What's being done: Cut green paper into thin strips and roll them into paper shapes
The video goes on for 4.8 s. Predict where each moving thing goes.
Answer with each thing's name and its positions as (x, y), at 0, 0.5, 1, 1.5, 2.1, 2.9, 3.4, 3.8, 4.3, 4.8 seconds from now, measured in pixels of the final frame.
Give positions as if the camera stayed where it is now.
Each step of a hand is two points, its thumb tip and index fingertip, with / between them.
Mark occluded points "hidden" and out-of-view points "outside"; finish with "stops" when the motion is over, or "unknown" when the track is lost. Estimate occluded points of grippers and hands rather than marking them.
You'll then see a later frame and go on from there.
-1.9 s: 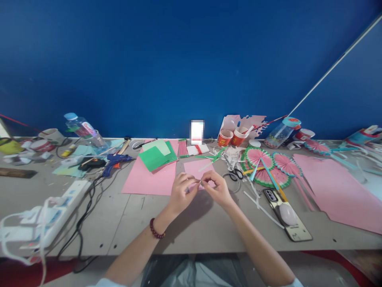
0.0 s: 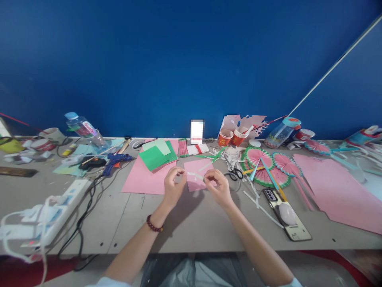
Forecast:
light green paper strip: (207, 183) (209, 170) (214, 168) (218, 166) (201, 173) (186, 175) (184, 176) (190, 178) (195, 198) (196, 196)
white tape backing strip: (193, 175) (181, 165) (185, 167) (170, 167) (161, 171) stops
left hand: (185, 174)/(185, 175) (162, 161)/(162, 163) (183, 170)/(183, 159) (171, 167)/(172, 161) (191, 172)/(197, 171) (180, 168)/(182, 162) (177, 167)/(180, 161) (190, 178)/(195, 175) (198, 191)/(207, 191) (199, 185)/(205, 191)
right hand: (206, 179)/(204, 181) (217, 171)/(217, 173) (220, 169)/(221, 171) (224, 168)/(224, 169) (209, 175)/(209, 177) (197, 185)/(196, 187) (193, 191)/(192, 190) (203, 180)/(199, 178) (206, 180)/(199, 182) (207, 179)/(201, 180)

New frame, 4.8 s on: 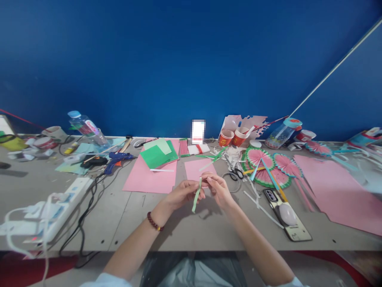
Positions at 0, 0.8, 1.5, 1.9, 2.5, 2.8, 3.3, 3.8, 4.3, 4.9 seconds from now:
light green paper strip: (197, 195) (191, 181) (195, 177) (196, 178) (196, 180) (194, 183) (194, 187) (196, 186) (208, 179) (229, 189)
left hand: (199, 184)/(206, 191) (192, 177)/(202, 181) (195, 177)/(198, 182) (194, 178)/(198, 182) (193, 178)/(197, 183) (195, 178)/(200, 184) (199, 180)/(200, 189) (199, 180)/(201, 188) (193, 175)/(199, 178) (189, 196)/(195, 192)
right hand: (208, 178)/(202, 179) (207, 177)/(200, 177) (206, 178)/(199, 172) (205, 180)/(198, 173) (206, 179)/(199, 172) (204, 177)/(200, 175) (202, 183)/(199, 179) (202, 181)/(200, 179) (218, 172)/(214, 170) (233, 175)/(229, 175)

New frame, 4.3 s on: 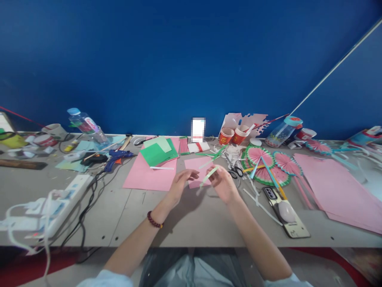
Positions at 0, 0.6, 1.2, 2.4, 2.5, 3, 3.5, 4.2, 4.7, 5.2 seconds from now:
light green paper strip: (208, 177) (228, 187) (217, 218) (214, 215) (215, 215) (201, 189) (200, 188) stops
left hand: (193, 172)/(198, 175) (189, 193)/(195, 189) (204, 202)/(203, 196) (199, 199)/(199, 198) (197, 199)/(198, 197) (192, 206)/(194, 196) stops
right hand: (218, 170)/(214, 168) (233, 173)/(229, 172) (203, 203)/(204, 195) (201, 204)/(203, 197) (202, 203)/(203, 199) (197, 189)/(198, 182) (191, 186)/(195, 179) stops

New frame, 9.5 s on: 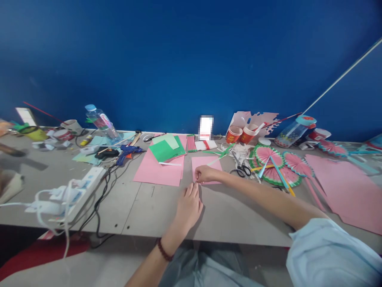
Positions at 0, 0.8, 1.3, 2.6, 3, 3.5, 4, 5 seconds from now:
left hand: (198, 199)/(202, 186) (195, 181)/(195, 179) (195, 181)/(195, 178) (196, 180)/(195, 177) (195, 180)/(196, 178) (195, 180)/(196, 178) (191, 186)/(200, 183) (198, 196)/(201, 183)

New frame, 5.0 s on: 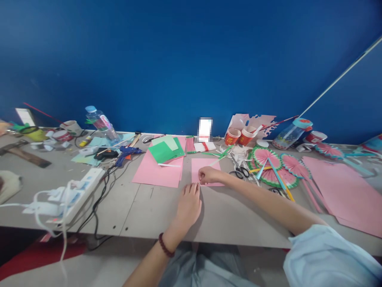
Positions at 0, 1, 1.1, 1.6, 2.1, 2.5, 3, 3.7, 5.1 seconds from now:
left hand: (196, 197)/(200, 184) (198, 197)/(202, 185) (198, 197)/(202, 185) (200, 198)/(203, 184) (201, 197)/(203, 184) (203, 198)/(204, 184) (206, 200)/(204, 185) (204, 197)/(204, 184) (209, 198)/(208, 184)
right hand: (204, 184)/(200, 182) (204, 184)/(201, 180) (204, 184)/(202, 180) (206, 183)/(205, 181) (207, 183)/(205, 181) (208, 183)/(206, 181) (209, 184)/(207, 182) (209, 184)/(209, 182) (212, 184)/(214, 182)

